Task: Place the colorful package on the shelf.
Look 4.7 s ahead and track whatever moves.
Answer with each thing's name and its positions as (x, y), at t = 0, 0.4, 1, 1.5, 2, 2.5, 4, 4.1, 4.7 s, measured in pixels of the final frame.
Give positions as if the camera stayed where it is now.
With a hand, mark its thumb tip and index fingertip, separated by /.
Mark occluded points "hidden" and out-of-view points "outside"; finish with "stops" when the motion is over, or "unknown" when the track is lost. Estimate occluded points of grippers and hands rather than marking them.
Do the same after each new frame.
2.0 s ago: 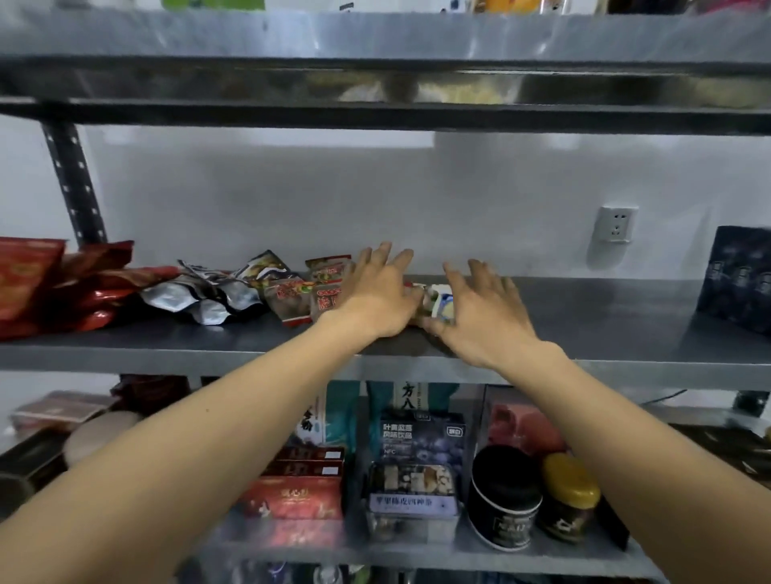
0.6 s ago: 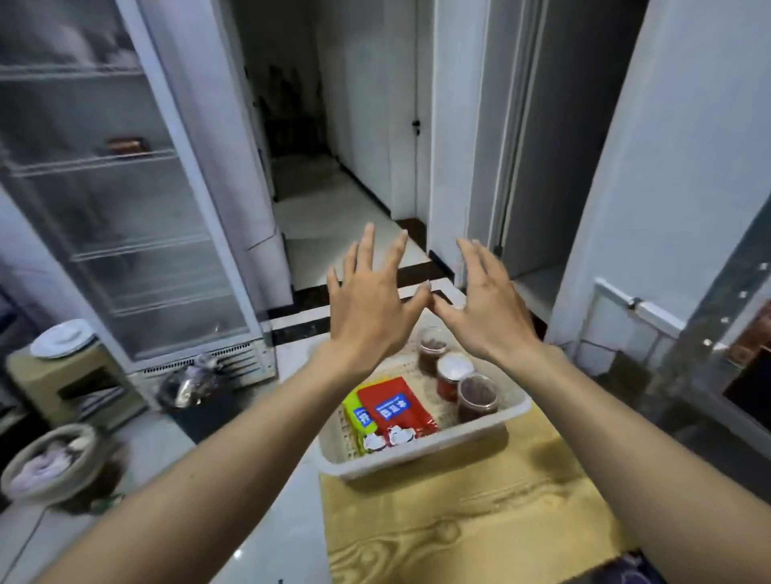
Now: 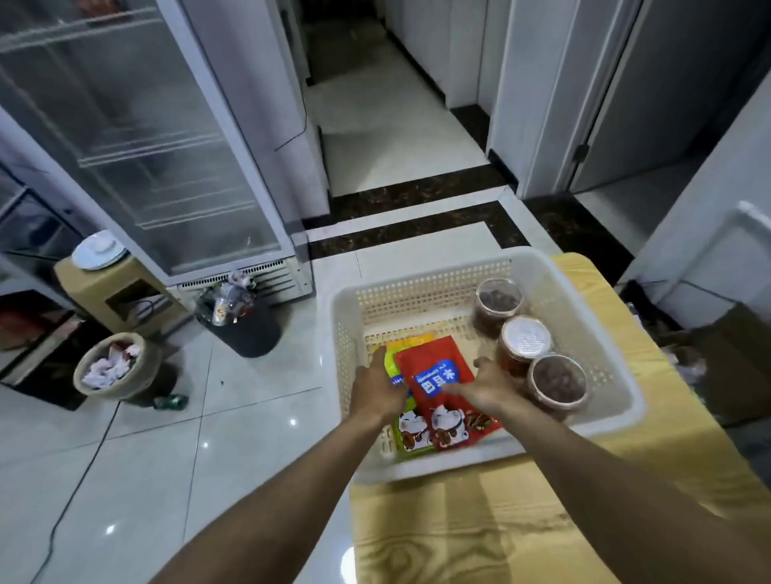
red macadamia nut pouch: (443, 391) (440, 390) (452, 345) (526, 271) outside hidden hidden hidden hidden
green pistachio pouch: (405, 403) (396, 388) (394, 346) (414, 285) (615, 326) hidden hidden hidden hidden
left hand: (404, 381)/(385, 342) (419, 410)/(406, 384) (392, 361)/(381, 329) (402, 306)/(374, 260) (567, 342)/(548, 248) unknown
right hand: (440, 387)/(471, 368) (434, 408)/(468, 392) (441, 366)/(467, 344) (513, 298)/(552, 255) outside unknown

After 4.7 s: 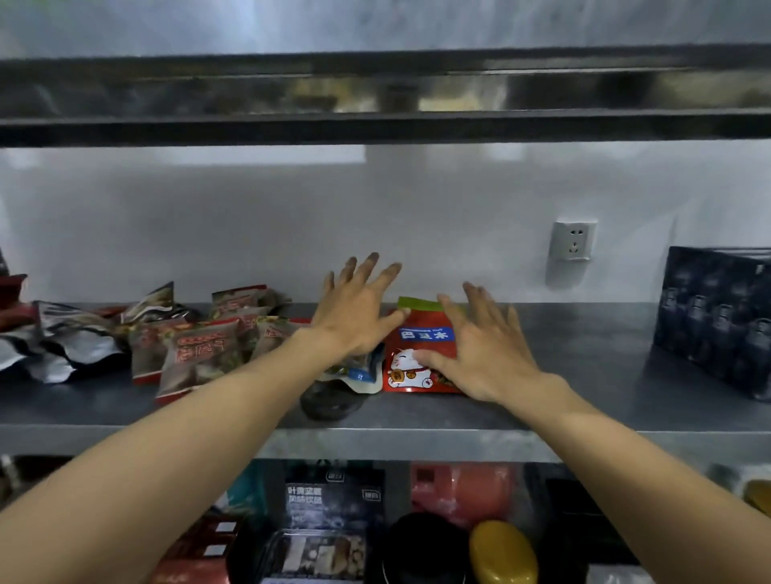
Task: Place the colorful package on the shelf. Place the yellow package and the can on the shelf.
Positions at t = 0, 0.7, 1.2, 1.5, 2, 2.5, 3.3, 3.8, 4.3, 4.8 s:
left hand: (409, 306)/(398, 257) (71, 374)/(26, 278) unknown
right hand: (411, 347)/(438, 288) (72, 406)/(128, 280) unknown

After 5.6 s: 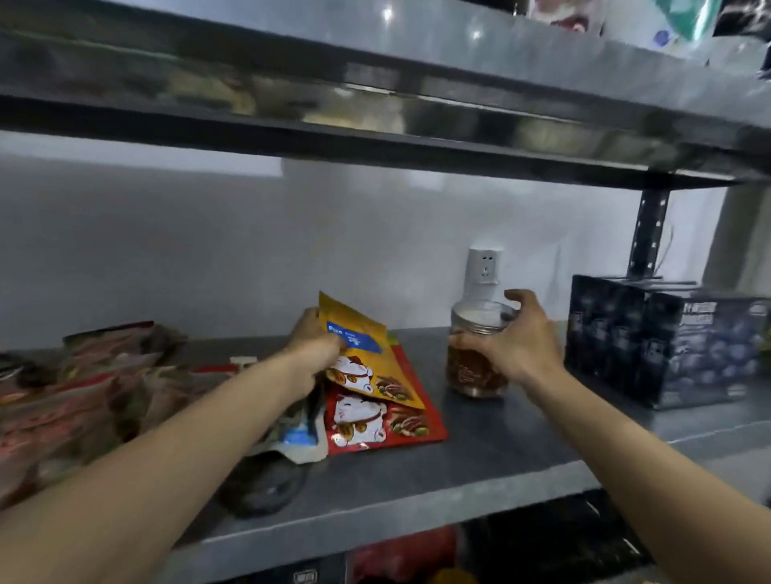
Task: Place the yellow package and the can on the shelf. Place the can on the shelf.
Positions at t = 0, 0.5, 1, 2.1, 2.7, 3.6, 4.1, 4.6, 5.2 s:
clear jar of brown nuts: (479, 349) (442, 325) (436, 313) stops
left hand: (343, 343)/(350, 330) (350, 344)/(333, 320) (355, 335)/(333, 307) unknown
right hand: (443, 339)/(500, 291) (419, 310)/(455, 284) (417, 317)/(440, 267) unknown

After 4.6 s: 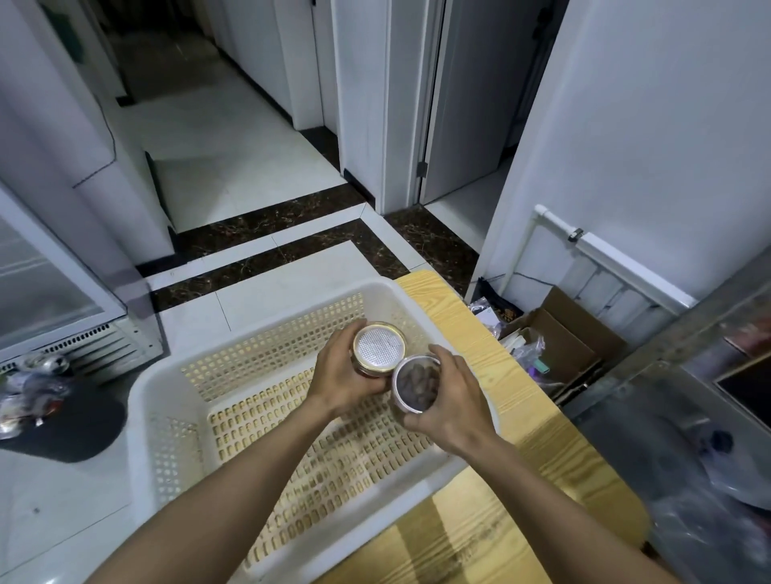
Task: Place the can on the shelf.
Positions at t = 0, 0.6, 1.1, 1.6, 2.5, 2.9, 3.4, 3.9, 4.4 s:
red jar with silver lid: (377, 353) (536, 303) hidden hidden hidden hidden hidden hidden hidden
clear jar of nuts with brown label: (417, 388) (691, 380) hidden hidden hidden hidden hidden hidden hidden
left hand: (396, 382)/(366, 320) (565, 349)/(528, 251) unknown
right hand: (395, 415)/(429, 341) (637, 403)/(720, 300) unknown

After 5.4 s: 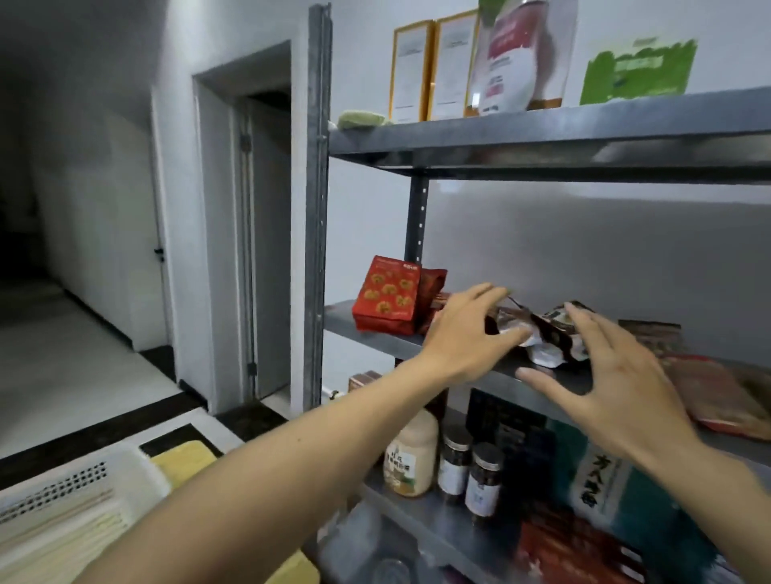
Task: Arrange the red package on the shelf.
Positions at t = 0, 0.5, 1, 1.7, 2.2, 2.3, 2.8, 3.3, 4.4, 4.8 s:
red walnut bag: (388, 295) (388, 295) (385, 297) (398, 311) (391, 315) (390, 321) (393, 333) stops
red walnut bag: (430, 290) (430, 290) (430, 290) (408, 258) (401, 245) (401, 246) (405, 257) stops
left hand: (529, 325)/(510, 285) (369, 263)/(364, 254) (373, 252)/(373, 273) (393, 240)/(398, 265) (383, 238)/(387, 257) (386, 243)/(388, 260) (395, 263)/(392, 270) (399, 274)/(391, 273) (392, 294)/(390, 279) (391, 293)/(389, 282)
right hand: (523, 368)/(564, 302) (390, 279)/(428, 249) (402, 261)/(411, 269) (409, 267)/(419, 266) (401, 268)/(410, 269) (400, 273)/(410, 272) (401, 290)/(410, 284) (396, 294)/(414, 288) stops

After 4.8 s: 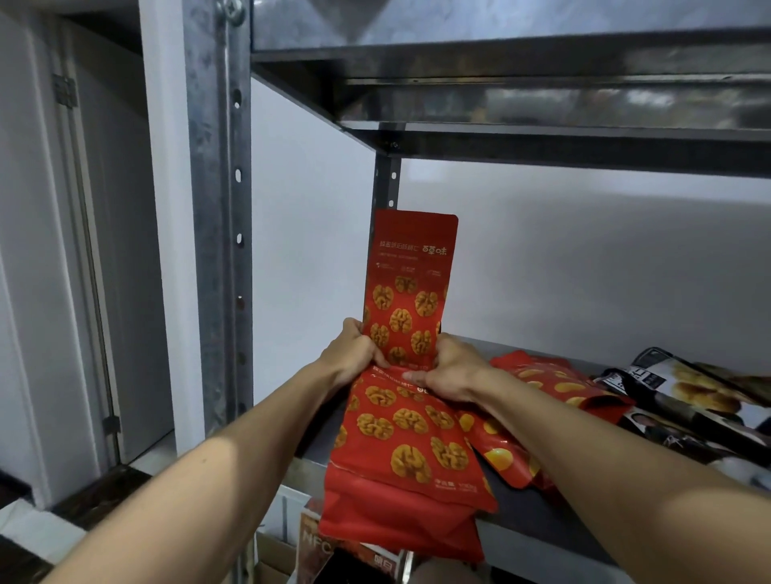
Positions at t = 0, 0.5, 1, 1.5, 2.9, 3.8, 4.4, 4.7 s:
red walnut bag: (407, 448) (414, 447) (408, 447) (400, 449) (402, 325) (389, 327) (373, 325) (388, 323)
red walnut bag: (408, 290) (413, 292) (411, 290) (440, 291) stops
left hand: (388, 365)/(371, 335) (391, 367)/(375, 330) (383, 356)/(359, 318) (384, 356)/(371, 370) (366, 252)/(378, 236) (370, 333)/(369, 338) (352, 338)/(345, 369) (361, 379)/(363, 360)
right hand: (395, 371)/(420, 338) (398, 369)/(432, 337) (399, 359)/(434, 339) (405, 361)/(446, 346) (439, 229)/(454, 253) (396, 382)/(393, 380) (386, 399)/(386, 379) (404, 390)/(415, 390)

